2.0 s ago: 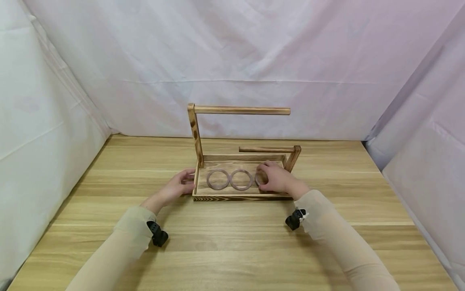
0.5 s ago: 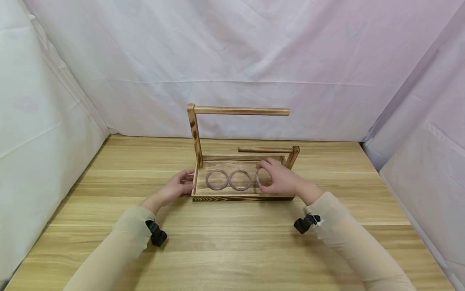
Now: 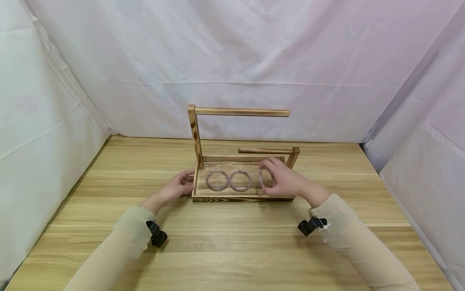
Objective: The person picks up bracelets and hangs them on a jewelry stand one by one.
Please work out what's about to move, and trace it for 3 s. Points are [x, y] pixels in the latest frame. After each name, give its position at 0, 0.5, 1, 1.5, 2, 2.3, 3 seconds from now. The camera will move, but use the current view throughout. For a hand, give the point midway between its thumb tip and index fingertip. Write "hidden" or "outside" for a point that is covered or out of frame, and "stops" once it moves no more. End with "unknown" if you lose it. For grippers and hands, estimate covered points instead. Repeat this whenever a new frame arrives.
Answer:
translucent pale purple bangle: [267, 178] [268, 177] [268, 173] [272, 164] [276, 154] [280, 150] [285, 142]
right hand: [261, 180] [263, 178] [264, 174] [270, 164] [275, 154] [279, 148] [286, 138]

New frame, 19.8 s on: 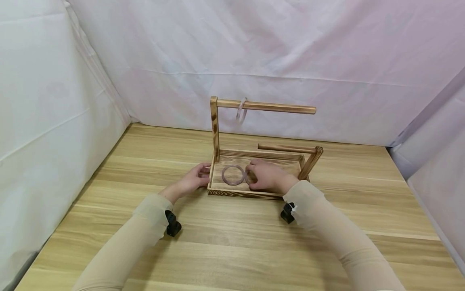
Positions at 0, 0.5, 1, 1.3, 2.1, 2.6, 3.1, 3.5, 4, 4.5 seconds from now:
translucent pale purple bangle: [255, 176] [255, 176] [256, 177] [256, 177] [257, 179] [262, 173] [266, 166] [270, 160] [279, 149] [288, 144]
right hand: [248, 181] [249, 178] [250, 178] [250, 180] [251, 181] [254, 175] [259, 168] [265, 159] [276, 149] [286, 142]

